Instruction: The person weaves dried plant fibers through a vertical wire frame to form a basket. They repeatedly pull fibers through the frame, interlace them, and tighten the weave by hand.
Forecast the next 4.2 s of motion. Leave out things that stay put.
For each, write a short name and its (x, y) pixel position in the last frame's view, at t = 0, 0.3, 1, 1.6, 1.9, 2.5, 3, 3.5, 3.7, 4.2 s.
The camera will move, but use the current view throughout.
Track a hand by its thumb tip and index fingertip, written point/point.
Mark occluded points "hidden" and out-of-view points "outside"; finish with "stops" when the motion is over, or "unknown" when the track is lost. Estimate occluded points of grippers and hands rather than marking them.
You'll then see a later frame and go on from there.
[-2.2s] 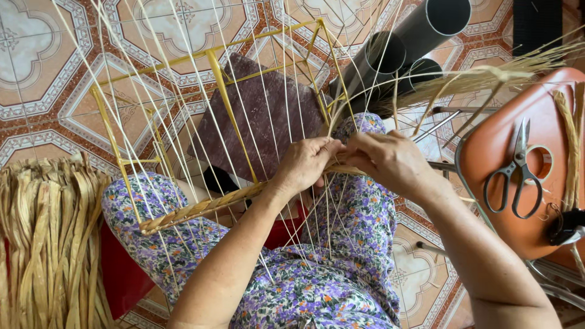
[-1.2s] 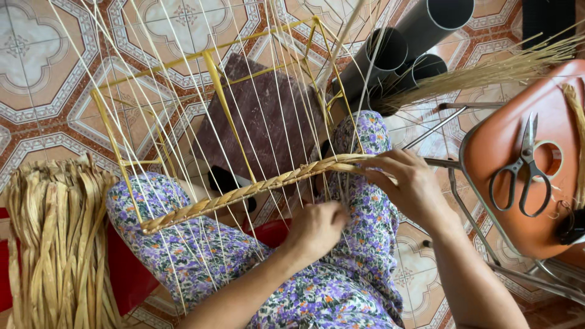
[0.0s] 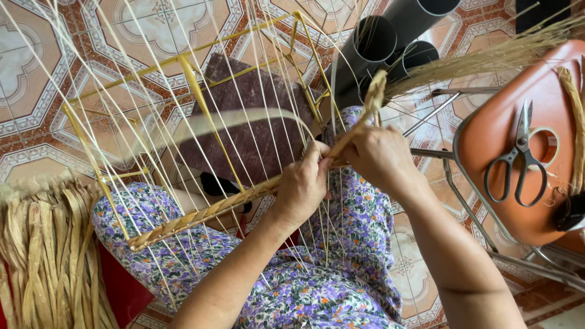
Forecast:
working bunch of dried fiber strands: (343, 142) (385, 139) (361, 158) (357, 146) (366, 148) (321, 103) (356, 146) (362, 136) (364, 142) (368, 138)
left hand: (329, 158)/(326, 153) (322, 159)/(323, 155) (333, 145)/(337, 150) (333, 142)/(331, 136) (341, 151)/(343, 150) (340, 146)/(333, 150) (329, 137)/(334, 143) (297, 123)/(306, 125) (304, 122)/(311, 123) (321, 133)/(318, 139)
right hand: (345, 148)/(346, 152) (385, 95)/(382, 107) (367, 149)/(361, 145) (356, 174)/(358, 159) (381, 139)/(370, 130) (332, 127)/(338, 111) (371, 125)/(369, 121) (374, 101)/(370, 108) (374, 108)/(369, 118) (405, 107)/(404, 112)

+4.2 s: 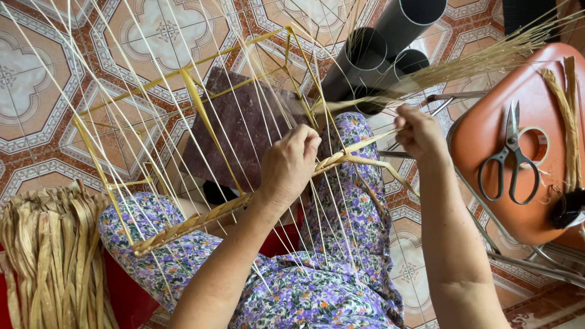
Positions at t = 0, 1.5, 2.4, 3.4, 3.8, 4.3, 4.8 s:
working bunch of dried fiber strands: (367, 142) (301, 103) (301, 107) (291, 127) (292, 123) (271, 150) (277, 162)
left hand: (319, 137)/(316, 143) (338, 142)/(336, 146) (318, 143)/(312, 122) (307, 150)/(315, 148) (309, 129)/(324, 135) (272, 148)/(201, 94) (259, 142)/(243, 131)
right hand: (404, 110)/(402, 114) (345, 145)/(344, 138) (348, 148)/(343, 132) (332, 144)/(332, 141) (330, 142)/(330, 143) (326, 148)/(322, 142) (324, 149)/(316, 139)

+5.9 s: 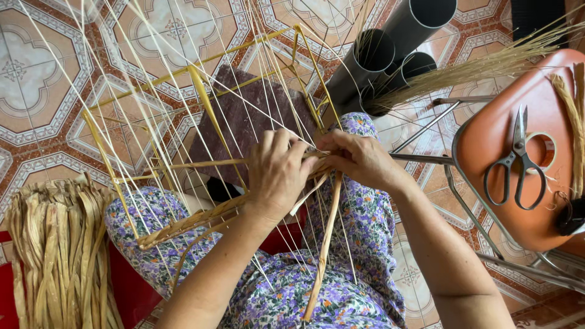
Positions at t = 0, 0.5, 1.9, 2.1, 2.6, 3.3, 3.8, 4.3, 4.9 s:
yellow wire basket frame with white stakes: (219, 131) (218, 130) (222, 130) (220, 128) (221, 130) (222, 127) (223, 127) (221, 129) (227, 146)
working bunch of dried fiber strands: (306, 169) (307, 174) (304, 171) (304, 178) (296, 174) (286, 178) (288, 168) (282, 175) (247, 192)
left hand: (314, 159)/(302, 143) (328, 170)/(308, 165) (303, 159)/(300, 148) (288, 176)/(292, 168) (291, 176)/(291, 173) (311, 119)/(312, 135) (287, 146)/(259, 102) (279, 172)/(272, 169) (298, 177)/(297, 168)
right hand: (327, 159)/(326, 150) (333, 145)/(338, 140) (326, 155)/(323, 153) (326, 151)/(327, 147) (318, 167)/(313, 149) (324, 150)/(327, 153) (318, 158)/(310, 153) (313, 153)/(317, 150) (307, 156)/(311, 152)

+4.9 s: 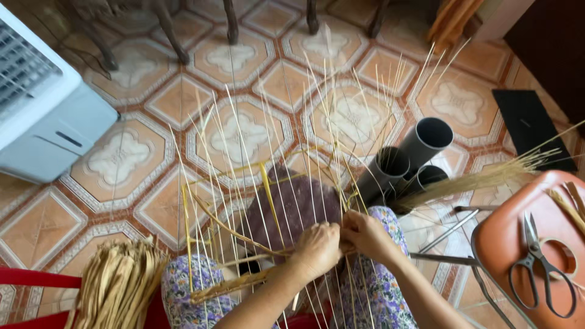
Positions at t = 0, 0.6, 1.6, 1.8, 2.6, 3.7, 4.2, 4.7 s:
working bunch of dried fiber strands: (283, 254) (272, 251) (320, 260) (320, 260) (285, 215) (307, 260) (289, 261) (308, 236)
left hand: (330, 247)/(329, 239) (331, 239)/(325, 229) (322, 251)/(316, 248) (321, 262)/(313, 251) (324, 246)/(313, 254) (309, 256)/(304, 244) (307, 252)/(310, 249) (309, 245)/(310, 256)
right hand: (340, 229)/(344, 226) (338, 242)/(338, 236) (338, 246)/(334, 240) (341, 236)/(342, 234) (328, 240)/(329, 239) (325, 242)/(328, 237) (336, 226)/(335, 223) (323, 243)/(323, 241)

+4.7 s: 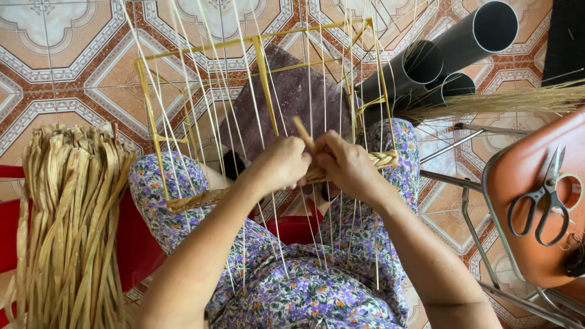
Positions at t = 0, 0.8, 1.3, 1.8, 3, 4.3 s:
yellow wire basket frame with white stakes: (271, 105) (276, 106) (274, 98) (283, 103) (278, 103) (276, 99)
working bunch of dried fiber strands: (306, 146) (287, 189) (272, 202) (272, 202) (277, 190) (282, 160)
dried fiber strand: hidden hidden hidden hidden (193, 231) (256, 191)
left hand: (308, 156)/(307, 168) (279, 192)/(277, 183) (84, 187)/(67, 191) (7, 129)/outside (321, 171)/(314, 169) (280, 157)/(268, 146)
right hand: (324, 155)/(324, 153) (316, 153)/(319, 148) (371, 157)/(364, 147) (354, 149)/(350, 137) (335, 178)/(338, 173) (304, 156)/(308, 152)

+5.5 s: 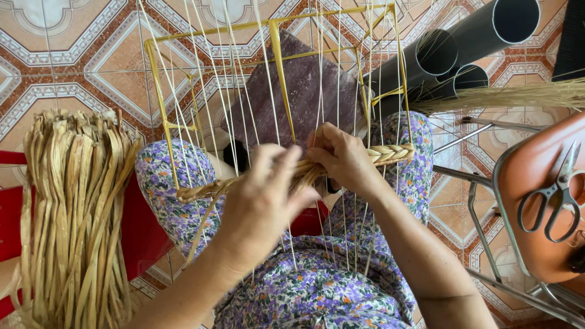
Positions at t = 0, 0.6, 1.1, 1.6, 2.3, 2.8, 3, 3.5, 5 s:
working bunch of dried fiber strands: (297, 174) (282, 167) (269, 182) (254, 183) (253, 184) (271, 177) (274, 178) (270, 170) (255, 177)
dried fiber strand: (229, 187) (269, 165) (238, 83) (242, 70) (233, 179) hidden hidden hidden hidden
dried fiber strand: hidden hidden hidden hidden (44, 190) (160, 219) (162, 216) (149, 217) (192, 153)
left hand: (289, 182)/(280, 159) (290, 165)/(279, 146) (288, 140)/(290, 139) (294, 132)/(284, 135) (123, 178)/(134, 187) (301, 177)/(281, 154) (284, 163)/(284, 149) (262, 167)/(255, 169) (277, 189)/(270, 160)
right hand: (309, 151)/(312, 144) (302, 158)/(302, 149) (310, 146)/(317, 134) (298, 145)/(304, 147) (343, 134)/(334, 127) (315, 146)/(309, 136) (307, 173)/(297, 144) (296, 169)/(283, 152) (287, 150)/(283, 133)

